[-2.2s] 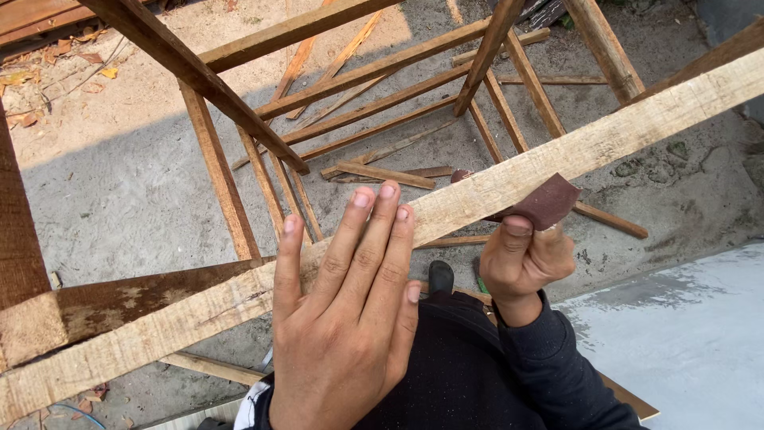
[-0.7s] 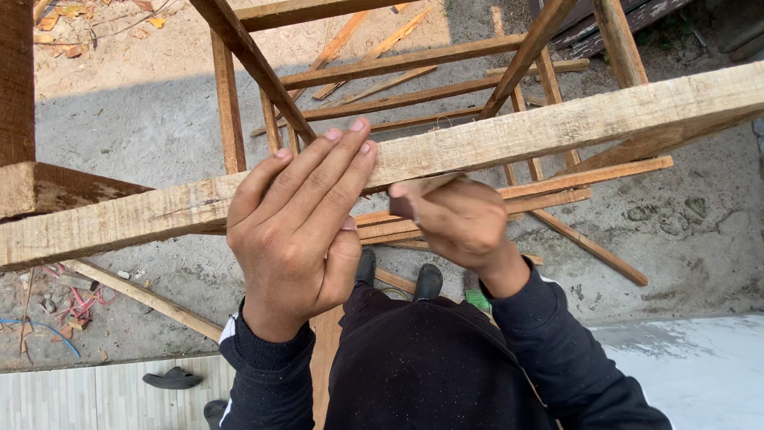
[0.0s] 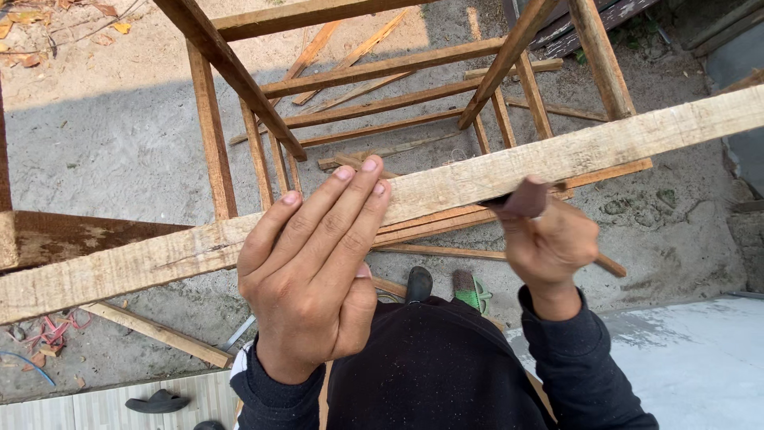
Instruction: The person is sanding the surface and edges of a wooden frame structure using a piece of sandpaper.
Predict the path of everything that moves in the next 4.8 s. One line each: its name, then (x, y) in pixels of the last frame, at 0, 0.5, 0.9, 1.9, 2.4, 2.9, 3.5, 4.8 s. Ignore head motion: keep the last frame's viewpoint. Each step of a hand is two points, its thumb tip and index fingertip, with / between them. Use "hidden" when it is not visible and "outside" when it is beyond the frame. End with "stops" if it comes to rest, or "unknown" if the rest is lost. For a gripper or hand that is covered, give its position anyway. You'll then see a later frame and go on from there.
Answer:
dark red sandpaper piece: (523, 199) (524, 202) (519, 205) (595, 173) (530, 195) (591, 192) (751, 157) (553, 180)
left hand: (356, 261)/(385, 185) (360, 265)/(388, 188) (356, 262)/(387, 188) (355, 257)/(386, 192) (417, 222)/(428, 166) (438, 220)/(445, 172) (553, 197)/(557, 139) (438, 246)/(397, 167)
right hand: (504, 199)/(502, 190) (506, 194)/(503, 190) (496, 207)/(495, 198) (589, 180)/(638, 135) (557, 191)/(535, 189) (572, 192)/(555, 194) outside/(726, 148) (535, 186)/(537, 177)

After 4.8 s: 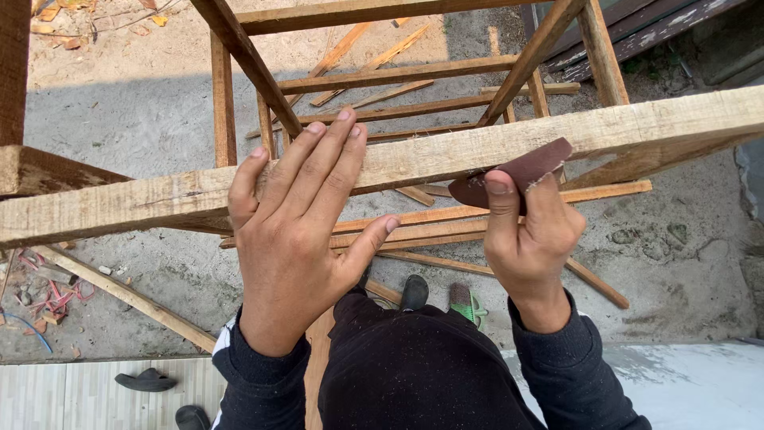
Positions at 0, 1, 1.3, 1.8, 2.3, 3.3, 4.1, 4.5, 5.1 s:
dark red sandpaper piece: (519, 171) (338, 204) (345, 194) (315, 181) (305, 175) (314, 136) (278, 142) (298, 154) (380, 129)
left hand: (398, 220)/(363, 136) (299, 233)/(259, 165) (296, 232)/(256, 163) (291, 218)/(266, 166) (303, 230)/(273, 171) (302, 218)/(272, 171) (279, 225)/(268, 160) (274, 221)/(270, 154) (279, 216)/(279, 164)
right hand: (500, 173)/(506, 168) (314, 214)/(329, 218) (324, 196)/(342, 200) (268, 196)/(311, 196) (291, 193)/(305, 148) (312, 179)/(327, 125) (277, 189)/(292, 146) (304, 197)/(310, 156) (368, 168)/(374, 131)

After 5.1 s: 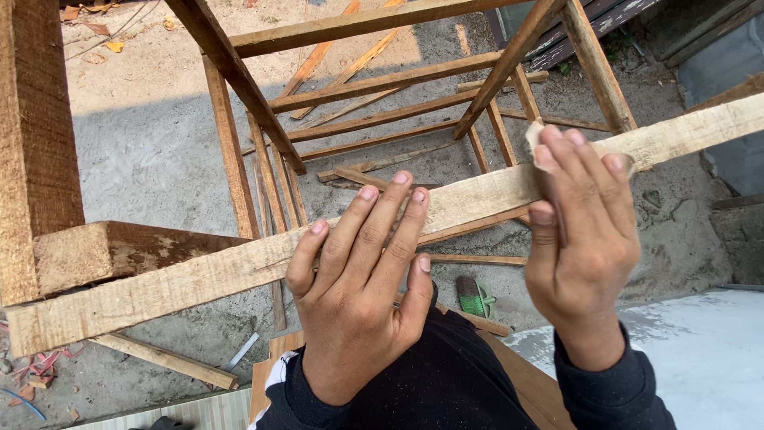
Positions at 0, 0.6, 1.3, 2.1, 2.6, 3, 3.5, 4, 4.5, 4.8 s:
dark red sandpaper piece: (541, 155) (515, 160) (450, 191) (553, 218) (554, 220) (480, 237) (483, 243) (514, 239) (534, 240) (553, 228)
left hand: (421, 256)/(425, 203) (428, 253)/(431, 209) (431, 248)/(428, 207) (429, 252)/(433, 210) (426, 251)/(426, 213) (397, 256)/(422, 217) (393, 264)/(428, 215) (394, 260)/(426, 215) (401, 251)/(431, 214) (393, 260)/(430, 213)
right hand: (531, 197)/(530, 158) (542, 186)/(537, 146) (455, 245)/(452, 212) (525, 225)/(544, 231) (513, 226)/(540, 220) (454, 255)/(471, 254) (449, 251)/(468, 249) (476, 246)/(504, 236) (507, 238)/(539, 234) (518, 224)/(548, 223)

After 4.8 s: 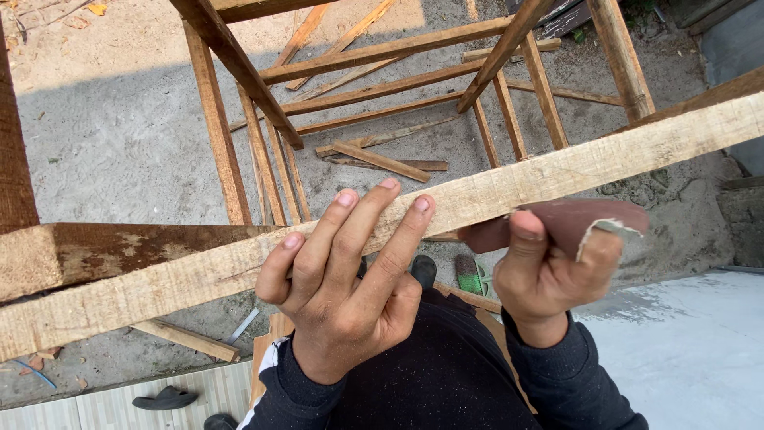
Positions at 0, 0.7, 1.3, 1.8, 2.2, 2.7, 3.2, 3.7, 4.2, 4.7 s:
dark red sandpaper piece: (559, 223) (533, 221) (668, 190) (730, 146) (698, 176) (676, 187) (628, 208) (651, 188) (733, 150) (672, 173)
left hand: (382, 257)/(422, 207) (385, 269)/(424, 208) (405, 280)/(428, 213) (461, 248)/(468, 191) (461, 276)/(458, 204) (564, 271)/(568, 171) (578, 229)/(605, 156) (575, 209)/(609, 154) (575, 182)/(596, 147) (572, 168)/(597, 126)
right hand: (519, 218)/(553, 217) (508, 210)/(528, 209) (643, 191)/(658, 191) (714, 160)/(724, 141) (684, 188)/(687, 189) (648, 193)/(666, 198) (578, 201)/(596, 216) (624, 193)/(645, 196) (725, 153)/(756, 154) (641, 173)/(677, 169)

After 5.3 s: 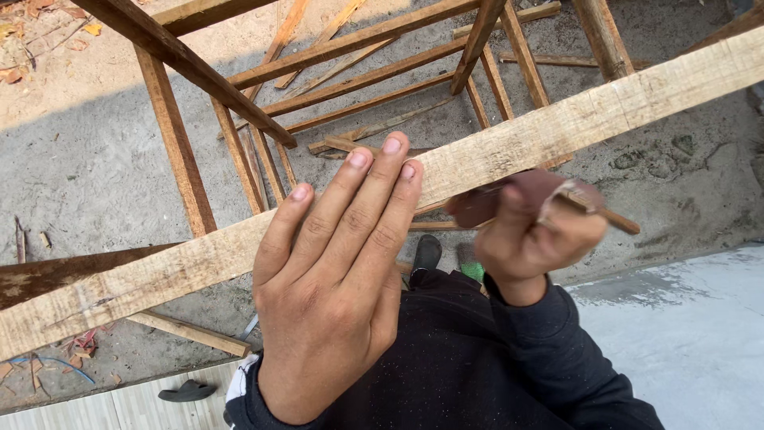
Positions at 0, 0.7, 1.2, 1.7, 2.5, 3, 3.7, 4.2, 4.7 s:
dark red sandpaper piece: (525, 195) (464, 218) (401, 239) (441, 233) (430, 255) (430, 243) (530, 197) (586, 185) (635, 168)
left hand: (385, 241)/(414, 174) (375, 263)/(410, 183) (281, 301)/(258, 221) (279, 305)/(255, 227) (264, 296)/(268, 234) (266, 300)/(262, 233) (292, 296)/(277, 229) (427, 257)/(424, 189) (435, 251)/(417, 194)
right hand: (523, 189)/(555, 200) (431, 228)/(439, 237) (385, 246)/(405, 257) (436, 232)/(462, 234) (403, 256)/(441, 255) (392, 233)/(398, 230) (498, 197)/(533, 200) (583, 179)/(613, 172) (657, 170)/(679, 157)

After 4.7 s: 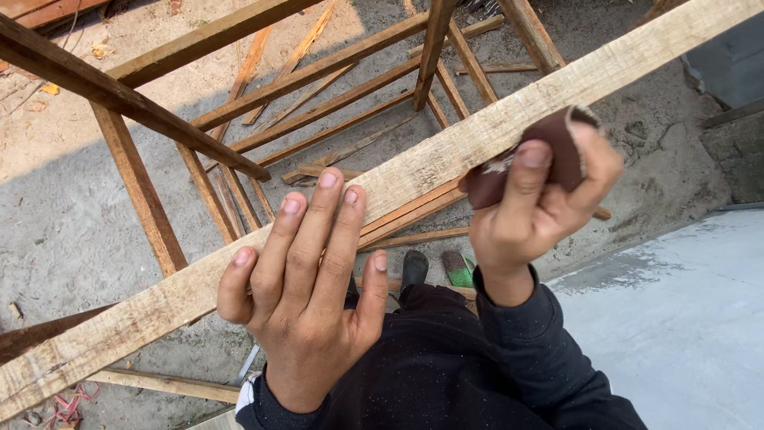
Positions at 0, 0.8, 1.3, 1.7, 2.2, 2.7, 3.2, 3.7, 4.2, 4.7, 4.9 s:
dark red sandpaper piece: (537, 152) (498, 167) (514, 146) (545, 120) (588, 123) (379, 207) (343, 239) (287, 280) (217, 315) (275, 281) (246, 297)
left hand: (380, 246)/(356, 197) (372, 256)/(350, 202) (451, 233)/(434, 134) (424, 200)/(439, 132) (428, 244)/(430, 166) (323, 268)/(299, 182) (223, 334)/(182, 255) (144, 365)/(75, 289) (94, 362)/(67, 305) (90, 361)/(59, 300) (101, 357)/(75, 298)
right hand: (552, 151)/(570, 138) (505, 163)/(520, 155) (522, 145)/(535, 139) (554, 122)/(568, 117) (578, 132)/(586, 134) (366, 210)/(392, 207) (328, 246)/(353, 242) (277, 289)/(306, 283) (197, 325)/(235, 321) (260, 291)/(295, 288) (233, 302)/(262, 303)

